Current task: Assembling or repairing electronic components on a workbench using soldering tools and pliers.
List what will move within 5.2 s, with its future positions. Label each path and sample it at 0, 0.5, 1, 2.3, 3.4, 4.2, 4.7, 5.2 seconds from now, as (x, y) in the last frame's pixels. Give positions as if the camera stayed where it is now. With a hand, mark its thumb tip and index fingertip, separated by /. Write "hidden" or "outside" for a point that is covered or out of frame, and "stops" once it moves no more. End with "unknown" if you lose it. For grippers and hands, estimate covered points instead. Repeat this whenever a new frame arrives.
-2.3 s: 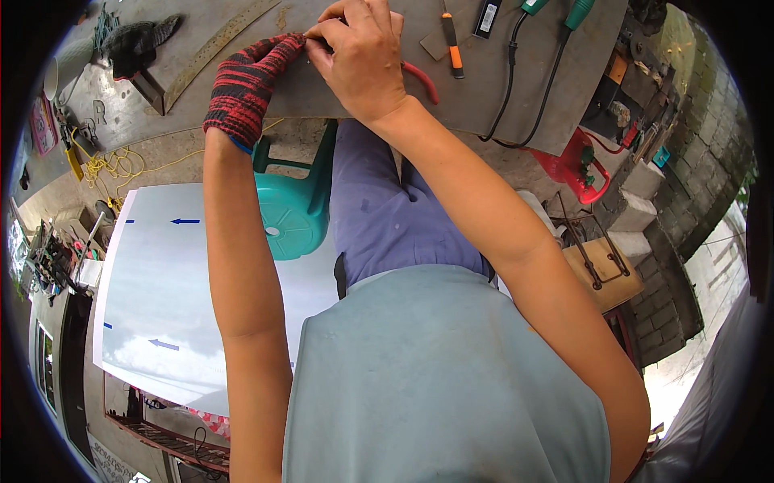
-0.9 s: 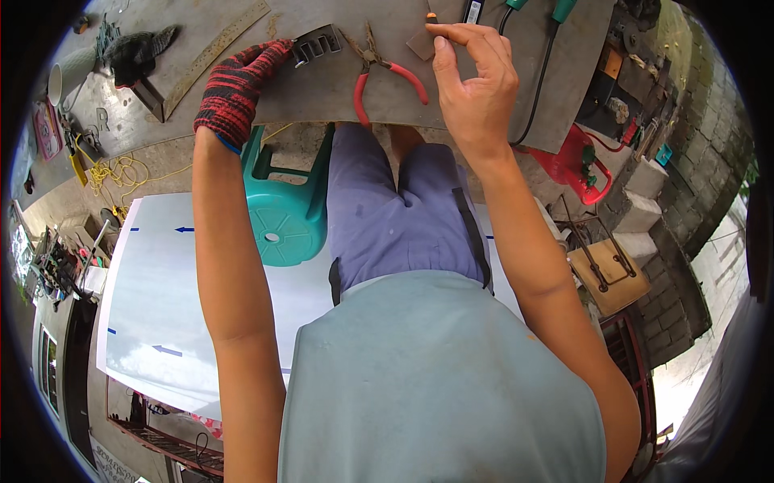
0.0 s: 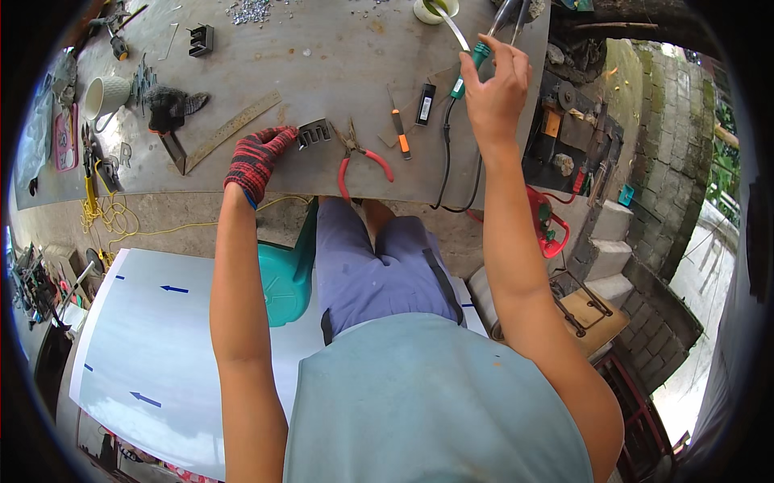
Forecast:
thin flux applicator stick: (451, 25) (443, 14) hidden (333, 122) hidden (322, 122) (321, 120) (344, 102)
right hand: (468, 58)/(482, 40) (448, 28)/(454, 16) (485, 35)/(487, 28) (348, 120)/(347, 113) unknown

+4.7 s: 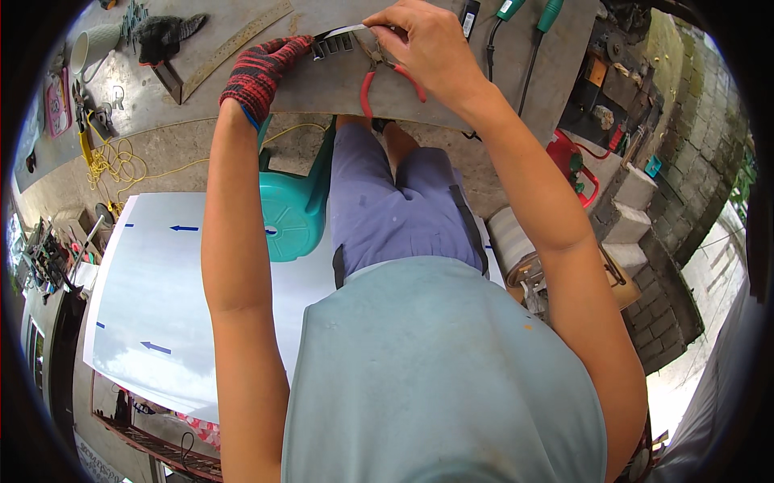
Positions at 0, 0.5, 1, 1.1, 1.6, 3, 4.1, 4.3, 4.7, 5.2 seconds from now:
thin flux applicator stick: (343, 30) (372, 8) outside outside outside hidden hidden hidden hidden hidden
green-handled soldering iron: (510, 7) (510, 7) (510, 7) (510, 7) outside (431, 27) (428, 50) hidden hidden hidden
left hand: (306, 41)/(301, 46) (304, 41)/(301, 45) (302, 48)/(302, 49) (301, 49)/(301, 50) (304, 47)/(303, 49) (311, 35)/(306, 40) (312, 27)/(306, 37) (296, 31)/(294, 41) (300, 34)/(299, 40) (303, 35)/(301, 39)
right hand: (378, 29)/(374, 21) (426, 2)/outside outside outside outside (499, 32)/(477, 11) (483, 45)/(454, 21) (474, 40)/(450, 18) (475, 41)/(454, 20) (463, 50)/(456, 29)

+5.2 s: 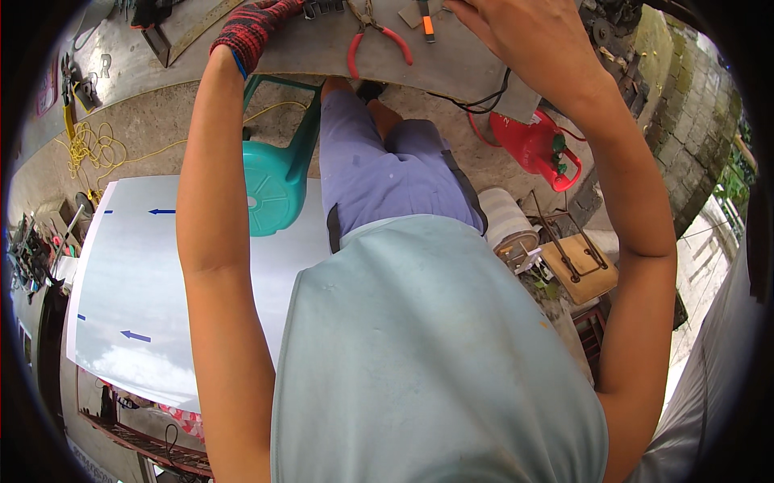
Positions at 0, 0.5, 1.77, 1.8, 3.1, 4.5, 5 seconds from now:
green-handled soldering iron: hidden (411, 0) outside outside outside outside (621, 1)
right hand: (455, 1)/outside (459, 0)/outside outside outside outside outside (617, 30)/(629, 11)

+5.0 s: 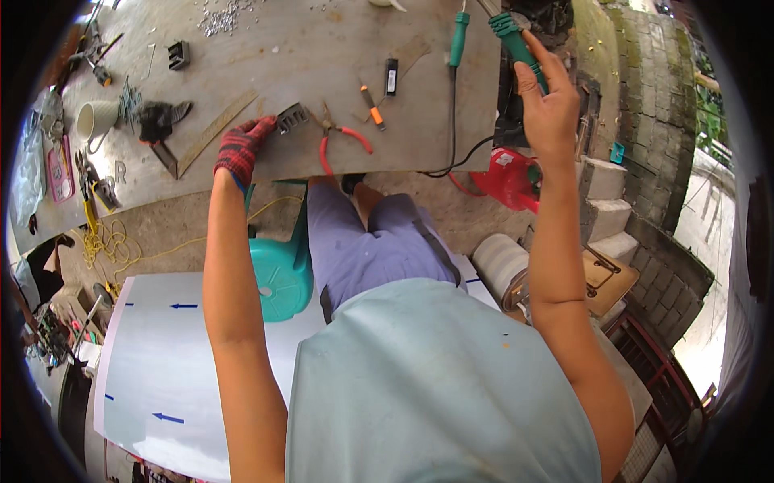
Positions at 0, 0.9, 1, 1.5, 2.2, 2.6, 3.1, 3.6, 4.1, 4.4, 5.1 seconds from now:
metal letter E: (291, 117) (294, 120) (294, 121) (296, 119) (307, 117) (372, 152) (408, 152) (362, 120) (275, 120) (286, 118) (281, 114)
green-handled soldering iron: (509, 34) (458, 19) (455, 22) (446, 27) stops
left hand: (273, 116)/(272, 120) (275, 122)/(274, 124) (275, 122)/(274, 124) (282, 131)/(268, 117) (307, 139)/(291, 114) (363, 170)/(345, 121) (380, 167)/(366, 116) (348, 148)/(333, 99) (284, 141)/(264, 116) (290, 140)/(274, 115) (250, 152)/(242, 121)
right hand: (518, 62)/(525, 36) (441, 38)/(456, 16) (439, 37)/(453, 15) (442, 41)/(455, 20) (378, 88)/(373, 78) (366, 140)/(362, 123) (394, 143)/(389, 124) (445, 52)/(436, 39) (353, 74)/(357, 69) (304, 47)/(308, 43) (310, 26)/(311, 23)

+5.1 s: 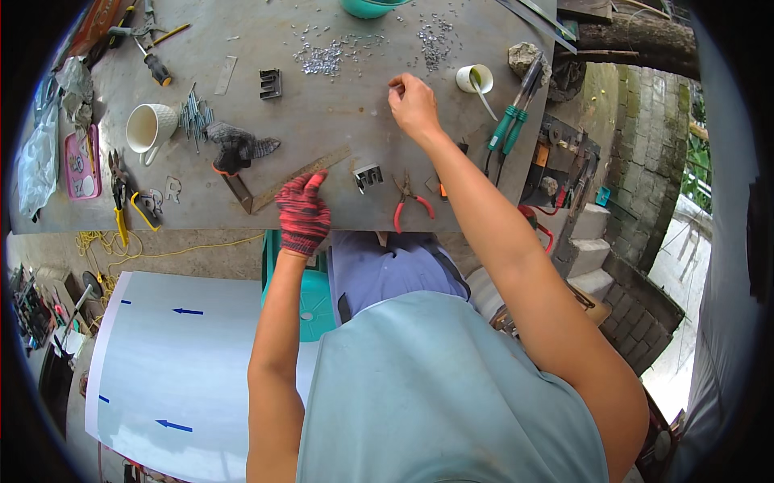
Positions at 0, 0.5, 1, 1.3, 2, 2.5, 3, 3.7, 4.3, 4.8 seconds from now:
metal letter E: (368, 178) (368, 178) (368, 178) (368, 178) (368, 178) (368, 178) (368, 178) (368, 178) (448, 213) (470, 232)
left hand: (321, 198)/(322, 170) (287, 150)/(276, 133) (287, 151)/(276, 133) (288, 152)/(277, 134) (288, 152)/(277, 134) (288, 151)/(277, 133) (289, 151)/(276, 132) (354, 194)/(341, 157) (433, 212)/(422, 185) (464, 233)/(451, 206)
right hand: (395, 90)/(394, 84) (434, 76)/(439, 69) (430, 70)/(432, 62) (424, 66)/(429, 63) (421, 71)/(425, 70) (418, 82)/(418, 77) (402, 86)/(404, 81) (406, 151)/(408, 145) (463, 211)/(466, 206) (476, 227)/(479, 223)

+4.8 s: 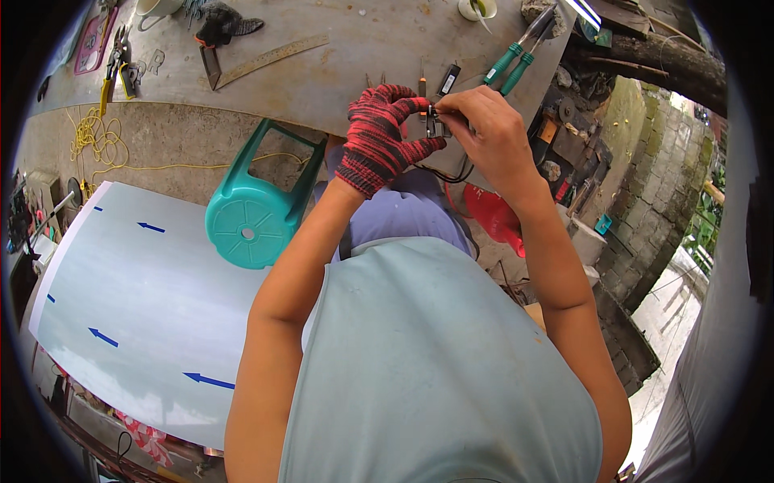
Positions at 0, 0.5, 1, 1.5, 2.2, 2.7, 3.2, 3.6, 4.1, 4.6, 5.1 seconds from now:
metal letter E: (435, 122) (441, 124) (425, 120) (419, 123) (419, 119) (441, 86) (402, 120) (389, 133) (391, 87) (380, 75) (351, 63)
left hand: (435, 146)/(422, 105) (433, 147)/(423, 106) (419, 143)/(408, 104) (416, 147)/(408, 111) (416, 145)/(409, 106) (440, 116)/(425, 61) (398, 145)/(381, 109) (380, 151)/(370, 115) (380, 102)/(380, 71) (370, 89)/(371, 57) (306, 140)/(292, 105)
right hand: (444, 118)/(446, 107) (476, 107)/(470, 92) (490, 115)/(476, 101) (478, 113)/(465, 97) (489, 105)/(478, 93) (510, 99)/(501, 85) (473, 120)/(463, 108) (463, 138)/(455, 127) (474, 177)/(469, 169) (475, 188)/(472, 180) (550, 182)/(552, 179)

